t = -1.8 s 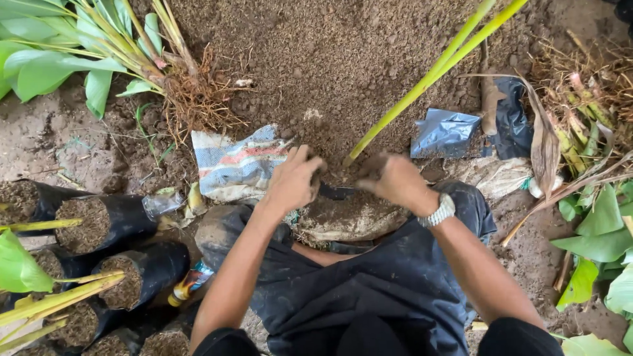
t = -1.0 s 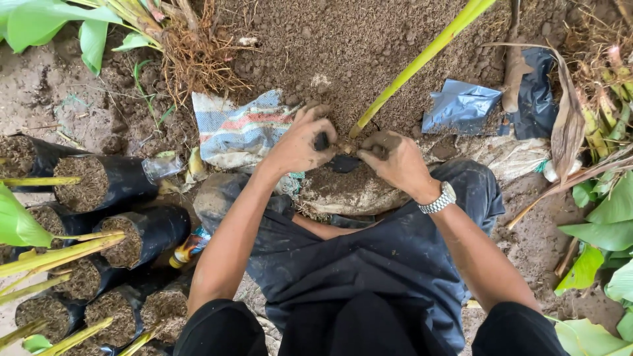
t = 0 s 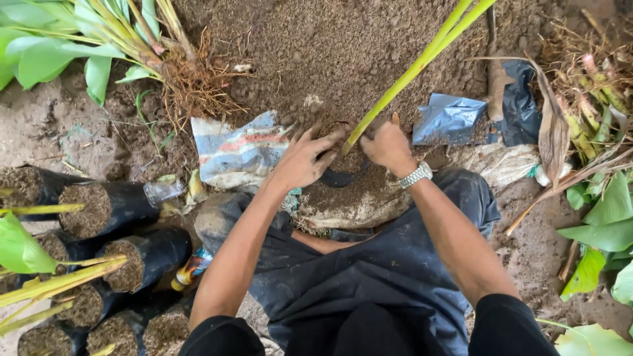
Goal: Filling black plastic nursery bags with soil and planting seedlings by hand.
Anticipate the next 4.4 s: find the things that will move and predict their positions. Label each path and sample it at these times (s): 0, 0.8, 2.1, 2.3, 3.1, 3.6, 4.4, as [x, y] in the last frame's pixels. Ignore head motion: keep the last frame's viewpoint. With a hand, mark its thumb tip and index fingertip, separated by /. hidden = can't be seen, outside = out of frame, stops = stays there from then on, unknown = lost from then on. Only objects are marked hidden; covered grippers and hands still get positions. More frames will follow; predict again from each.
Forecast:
black nursery bag with soil and seedling: [342, 163] [337, 154] [337, 153] [336, 151] [342, 159] [342, 155] [345, 162]
left hand: [337, 148]/[346, 135] [312, 161]/[308, 150] [317, 154]/[313, 163] [311, 158]/[307, 157] [338, 153]/[338, 148] [327, 157]/[333, 142] [340, 148]/[334, 102]
right hand: [356, 138]/[366, 137] [368, 138]/[383, 157] [356, 136]/[377, 154] [359, 143]/[382, 164] [339, 140]/[357, 136] [358, 91]/[390, 84] [360, 84]/[353, 92]

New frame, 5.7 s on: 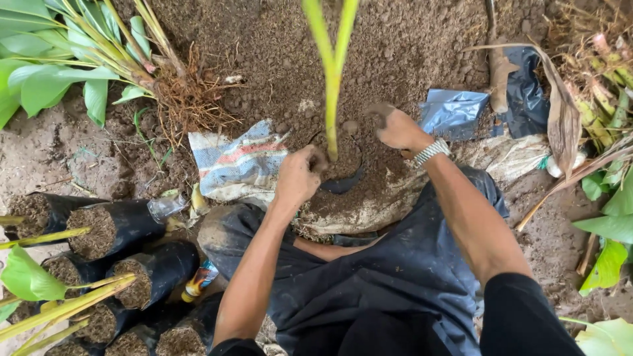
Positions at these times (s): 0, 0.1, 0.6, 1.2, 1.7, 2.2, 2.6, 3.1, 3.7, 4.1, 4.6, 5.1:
black nursery bag with soil and seedling: [338, 166] [339, 168] [341, 167] [338, 170] [339, 170] [335, 172] [323, 175] [325, 177] [329, 175] [340, 170] [334, 172] [334, 173]
left hand: [323, 167]/[324, 161] [322, 161]/[327, 154] [334, 177]/[327, 174] [333, 191]/[338, 193] [336, 191]/[338, 195] [328, 183]/[332, 186] [313, 176]/[316, 191] [312, 178]/[316, 190] [324, 170]/[316, 156] [335, 163]/[335, 157] [316, 150]/[314, 144] [308, 154]/[307, 161]
right hand: [374, 133]/[362, 114] [354, 125]/[347, 115] [357, 166]/[353, 140] [373, 156]/[375, 155] [348, 171]/[348, 160] [352, 177]/[360, 173] [330, 179]/[335, 172] [329, 176]/[334, 179] [344, 177]/[359, 160] [347, 173]/[359, 150] [337, 146]/[359, 136] [319, 147]/[323, 142]

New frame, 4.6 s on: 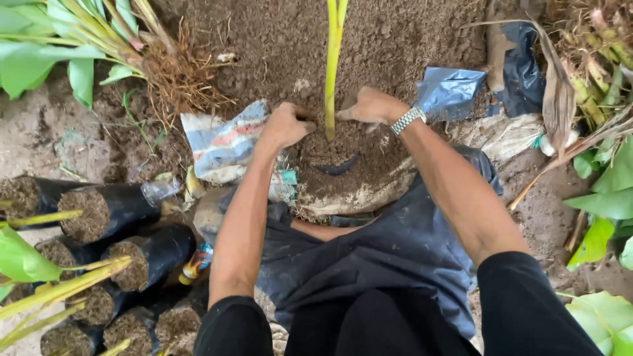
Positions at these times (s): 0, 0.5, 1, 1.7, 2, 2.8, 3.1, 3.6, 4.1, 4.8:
left hand: [313, 124]/[311, 118] [305, 129]/[304, 136] [308, 142]/[299, 154] [307, 121]/[307, 110] [351, 140]/[341, 137] [345, 125]/[342, 114] [343, 122]/[341, 116] [318, 138]/[309, 144] [301, 135]/[299, 151] [318, 136]/[316, 117]
right hand: [336, 119]/[357, 110] [316, 122]/[320, 117] [304, 129]/[320, 123] [341, 105]/[355, 116] [350, 150]/[365, 160] [351, 129]/[360, 129] [359, 127]/[368, 132] [360, 130]/[378, 146] [352, 127]/[371, 144] [359, 101]/[369, 103]

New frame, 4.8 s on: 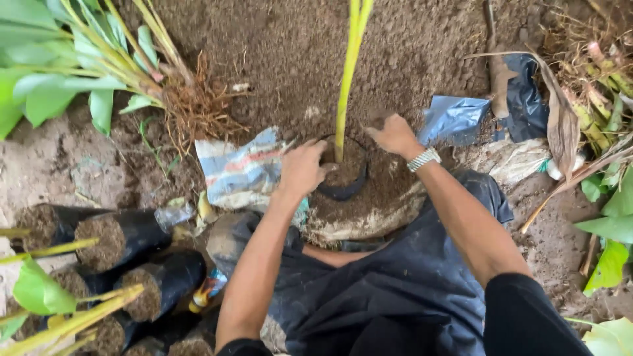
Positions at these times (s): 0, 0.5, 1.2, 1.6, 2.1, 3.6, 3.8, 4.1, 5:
left hand: [328, 165]/[326, 146] [322, 162]/[321, 163] [296, 106]/[312, 105] [319, 150]/[327, 147] [321, 172]/[326, 146] [347, 198]/[349, 172] [352, 197]/[333, 152] [354, 186]/[340, 133] [360, 195]/[335, 134]
right hand: [367, 130]/[376, 131] [294, 87]/[311, 49] [341, 96]/[334, 101] [353, 158]/[344, 141] [349, 154]/[357, 146] [380, 144]/[373, 150] [376, 147]/[369, 146] [362, 154]/[354, 132] [383, 147]/[386, 80]

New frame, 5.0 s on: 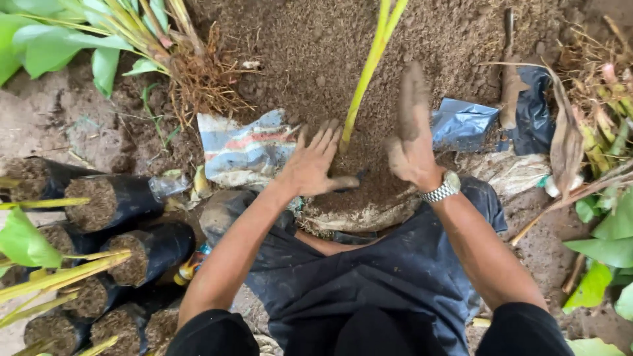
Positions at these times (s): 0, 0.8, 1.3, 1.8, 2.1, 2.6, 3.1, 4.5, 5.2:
black nursery bag with soil and seedling: [347, 165] [338, 169] [340, 169] [339, 164] [333, 165] [338, 161] [337, 158] [160, 219] [161, 221]
striped woven sack: [255, 151] [255, 151] [255, 151] [255, 151] [255, 151] [255, 151] [255, 151] [255, 151] [259, 168]
left hand: [360, 191]/[341, 128] [312, 147]/[310, 147] [317, 148]/[320, 131] [332, 161]/[315, 131] [320, 148]/[311, 145] [321, 159]/[313, 162] [315, 167]/[311, 167] [137, 245]/[132, 250] [315, 228]/[315, 213]
right hand: [390, 142]/[402, 75] [341, 137]/[340, 134] [331, 135]/[339, 134] [362, 124]/[374, 142] [349, 148]/[366, 151] [365, 156]/[369, 165] [369, 158]/[374, 164] [213, 182]/[221, 189] [354, 229]/[356, 209]

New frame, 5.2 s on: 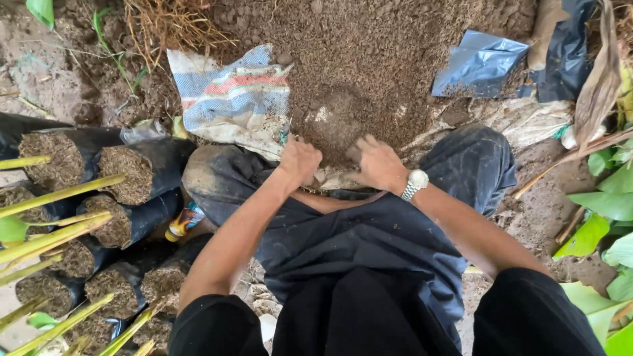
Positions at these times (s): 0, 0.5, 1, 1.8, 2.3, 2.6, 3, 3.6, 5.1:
striped woven sack: [247, 111] [253, 108] [295, 112] stops
flat folded black nursery bag: [479, 65] [479, 65] [479, 65] [487, 39] [302, 37] [243, 57] [245, 62] stops
flat folded black nursery bag: hidden hidden hidden hidden [515, 67] [482, 91] [495, 82] [412, 105] [354, 90]
left hand: [311, 177]/[311, 162] [339, 158]/[332, 149] [333, 162]/[337, 161] [342, 133]/[342, 115] [310, 60]/[300, 52] [273, 82]/[266, 71] [377, 124]/[381, 113] [403, 105]/[406, 87] [351, 98]/[353, 86]
right hand: [352, 180]/[355, 158] [382, 153]/[378, 144] [402, 157]/[407, 164] [473, 54]/[504, 40] [433, 43]/[454, 22] [462, 57]/[481, 51] [466, 82]/[477, 87] [423, 71]/[414, 80] [368, 98]/[378, 91]

